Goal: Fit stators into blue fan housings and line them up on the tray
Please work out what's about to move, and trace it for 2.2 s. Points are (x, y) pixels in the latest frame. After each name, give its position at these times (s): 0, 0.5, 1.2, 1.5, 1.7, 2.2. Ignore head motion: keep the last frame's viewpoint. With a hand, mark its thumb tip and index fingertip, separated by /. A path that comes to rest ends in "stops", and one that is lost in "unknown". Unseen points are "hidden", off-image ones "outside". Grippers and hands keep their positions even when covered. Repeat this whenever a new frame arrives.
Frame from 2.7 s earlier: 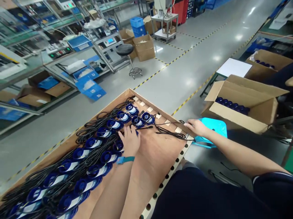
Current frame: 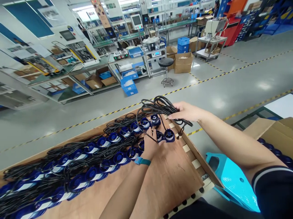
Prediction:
black cable bundle: (165, 108) (140, 117) (150, 128) (150, 132) (152, 132) (154, 131)
blue fan housing: (158, 136) (158, 139) (157, 143) (157, 143) (159, 143) (158, 140)
right hand: (169, 118)/(165, 115) (151, 118)/(148, 117) (158, 126)/(158, 123) (166, 128)/(164, 122) (165, 140)/(163, 132) (168, 140)/(161, 135)

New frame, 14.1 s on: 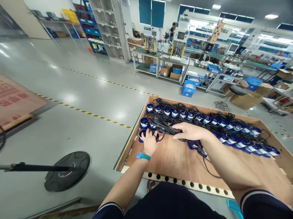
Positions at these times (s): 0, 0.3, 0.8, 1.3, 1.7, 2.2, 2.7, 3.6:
pair of blue fan housings: (146, 135) (146, 142) (146, 145) (148, 138) (149, 136) (151, 135) (159, 136) (159, 136)
pair of blue fan housings: (198, 147) (198, 147) (198, 147) (198, 147) (198, 147) (198, 147) (198, 147) (208, 150)
black cable bundle: (166, 127) (149, 128) (148, 135) (157, 133) (159, 131) (166, 132) (175, 132) (175, 132)
black cable bundle: (248, 184) (248, 184) (248, 184) (248, 184) (248, 184) (248, 184) (248, 182) outside
left hand: (159, 138)/(158, 132) (155, 144)/(154, 139) (150, 147)/(148, 138) (152, 143)/(151, 133) (151, 139)/(151, 131) (153, 136)/(152, 129) (190, 148)/(193, 138) (207, 150)/(206, 150)
right hand: (173, 137)/(173, 136) (156, 134)/(154, 133) (154, 135)/(153, 136) (154, 138)/(153, 134) (162, 135)/(159, 128) (163, 140)/(165, 129) (231, 189)/(238, 174) outside

